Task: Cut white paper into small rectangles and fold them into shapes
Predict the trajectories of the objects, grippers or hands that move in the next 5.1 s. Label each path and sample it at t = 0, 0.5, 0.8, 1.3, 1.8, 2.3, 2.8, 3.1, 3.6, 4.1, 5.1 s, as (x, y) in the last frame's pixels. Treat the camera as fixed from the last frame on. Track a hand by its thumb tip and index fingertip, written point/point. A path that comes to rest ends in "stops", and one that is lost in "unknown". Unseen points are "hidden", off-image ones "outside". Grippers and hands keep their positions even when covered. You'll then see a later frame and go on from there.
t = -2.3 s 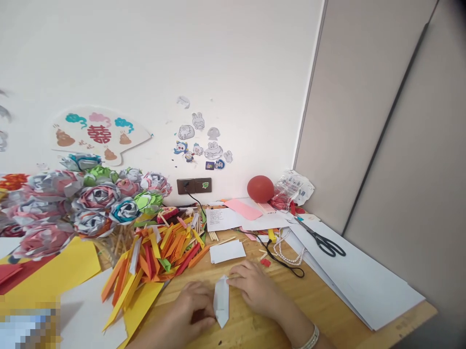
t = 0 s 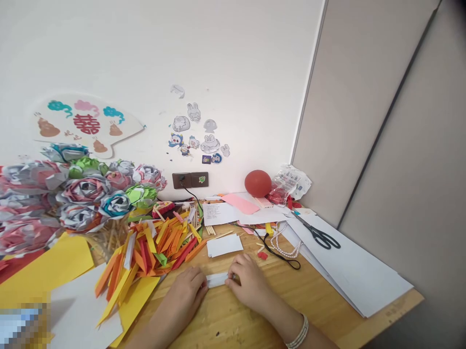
folded white paper strip: (217, 279) (217, 278) (216, 280) (217, 279) (216, 278) (218, 279) (217, 279) (216, 280) (216, 284) (214, 289) (142, 237)
left hand: (205, 282)/(205, 291) (203, 287)/(206, 289) (203, 285)/(204, 292) (201, 281)/(201, 288) (199, 282)/(198, 284) (200, 282)/(206, 274) (208, 284)/(212, 284) (205, 278)/(201, 288) (204, 282)/(202, 286) (210, 287)/(205, 300) (137, 255)/(139, 236)
right hand: (227, 281)/(228, 280) (226, 283)/(225, 276) (226, 284)/(227, 280) (228, 278)/(230, 281) (218, 287)/(211, 288) (242, 283)/(230, 286) (223, 280)/(227, 284) (224, 275)/(227, 277) (219, 287)/(224, 279) (219, 290)/(222, 296) (238, 266)/(226, 252)

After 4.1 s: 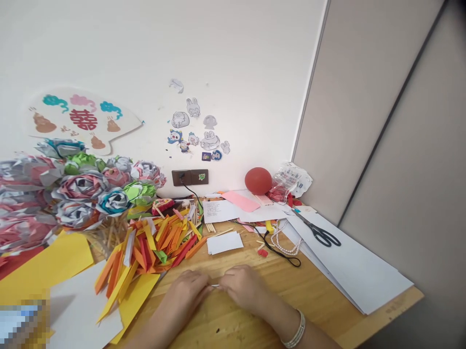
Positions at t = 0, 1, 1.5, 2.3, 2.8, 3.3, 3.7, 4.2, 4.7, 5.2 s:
folded white paper strip: (215, 286) (142, 234) (137, 238) stops
white paper with folded corners: hidden (222, 243) (225, 255) (215, 288) (219, 284) (220, 282) stops
left hand: (210, 285)/(206, 297) (136, 253)/(139, 233) (197, 277)/(199, 278) (200, 292)/(202, 309) (219, 310)/(225, 305) (220, 312)/(223, 292) (219, 313)/(222, 290) (220, 315)/(220, 288) stops
right hand: (220, 287)/(222, 293) (238, 263)/(226, 249) (230, 262)/(231, 258) (224, 290)/(229, 297) (227, 284)/(226, 290) (225, 280)/(223, 281) (225, 281)/(223, 279) (226, 286)/(224, 277) (227, 283)/(226, 277) (226, 280)/(226, 277)

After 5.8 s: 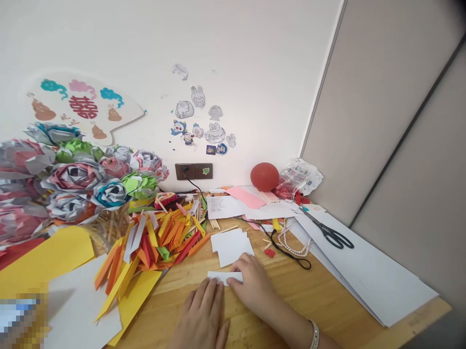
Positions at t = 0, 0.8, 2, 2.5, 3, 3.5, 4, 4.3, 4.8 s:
white paper with folded corners: (225, 278) (229, 280) (230, 309) (216, 289) (220, 291) (222, 290) (221, 287) (223, 284) (223, 281)
left hand: (228, 317)/(225, 287) (229, 321)/(226, 288) (232, 316)/(231, 315) (219, 294)/(219, 305) (221, 301)/(225, 313) (213, 307)/(220, 319) (218, 306)/(217, 313) (219, 297)/(219, 305) (221, 294)/(218, 303)
right hand: (231, 278)/(231, 276) (250, 285)/(247, 274) (236, 287)/(234, 295) (230, 301)/(221, 305) (228, 305)/(226, 309) (230, 312)/(225, 314) (224, 309)/(227, 301) (225, 303)/(229, 299) (230, 295)/(232, 296)

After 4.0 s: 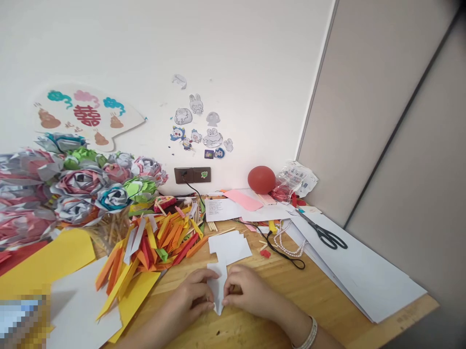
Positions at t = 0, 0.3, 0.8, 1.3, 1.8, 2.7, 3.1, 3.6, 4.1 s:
left hand: (214, 305)/(214, 312) (215, 296)/(215, 304) (217, 293)/(214, 302) (215, 293)/(215, 300) (216, 293)/(214, 299) (216, 287)/(209, 291) (217, 291)/(210, 289) (210, 300)/(207, 266) (203, 303)/(208, 269)
right hand: (220, 308)/(223, 301) (221, 302)/(226, 299) (227, 295)/(228, 295) (219, 309)/(221, 291) (222, 301)/(222, 287) (227, 289)/(226, 285) (226, 288)/(225, 285) (225, 285)/(215, 277) (225, 290)/(216, 284)

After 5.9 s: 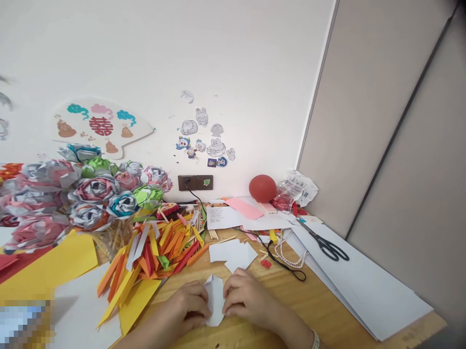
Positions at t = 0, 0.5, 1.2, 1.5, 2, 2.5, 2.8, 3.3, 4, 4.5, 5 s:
white paper with folded corners: (215, 301) (216, 299) (215, 294) (215, 293) (217, 294) (217, 293) (217, 293) (217, 294) (206, 282) (208, 282) (221, 282)
left hand: (208, 317)/(211, 326) (210, 310)/(209, 317) (208, 303)/(207, 312) (210, 301)/(208, 311) (210, 301)/(208, 310) (210, 301)/(208, 311) (210, 302)/(207, 310) (210, 302)/(206, 309) (200, 289)/(193, 297) (199, 287)/(190, 295) (197, 287)/(211, 278)
right hand: (222, 314)/(221, 316) (218, 313)/(221, 309) (220, 305)/(222, 304) (219, 303)/(222, 305) (220, 327)/(222, 331) (219, 341)/(216, 336) (226, 319)/(221, 321) (225, 321)/(219, 315) (212, 326)/(210, 318) unknown

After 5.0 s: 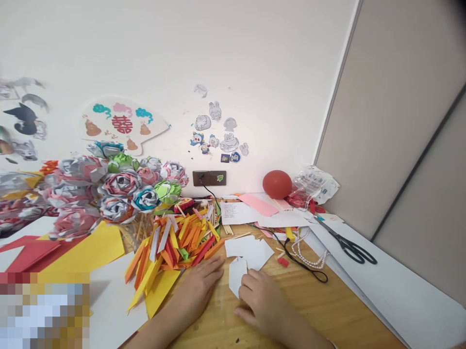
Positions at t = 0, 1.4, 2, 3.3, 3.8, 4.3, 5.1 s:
white paper with folded corners: (237, 276) (233, 279) (232, 278) (233, 278) (229, 277) (234, 295) (230, 286)
left hand: (214, 280)/(227, 272) (222, 279)/(222, 287) (219, 278)/(218, 286) (217, 281)/(214, 289) (238, 327)/(241, 292) (226, 330)/(243, 289) (217, 288)/(215, 300)
right hand: (236, 312)/(244, 304) (245, 288)/(247, 288) (246, 278)/(246, 285) (257, 289)/(249, 294) (255, 286)/(241, 281) (252, 290)/(236, 292) (242, 288)/(243, 291)

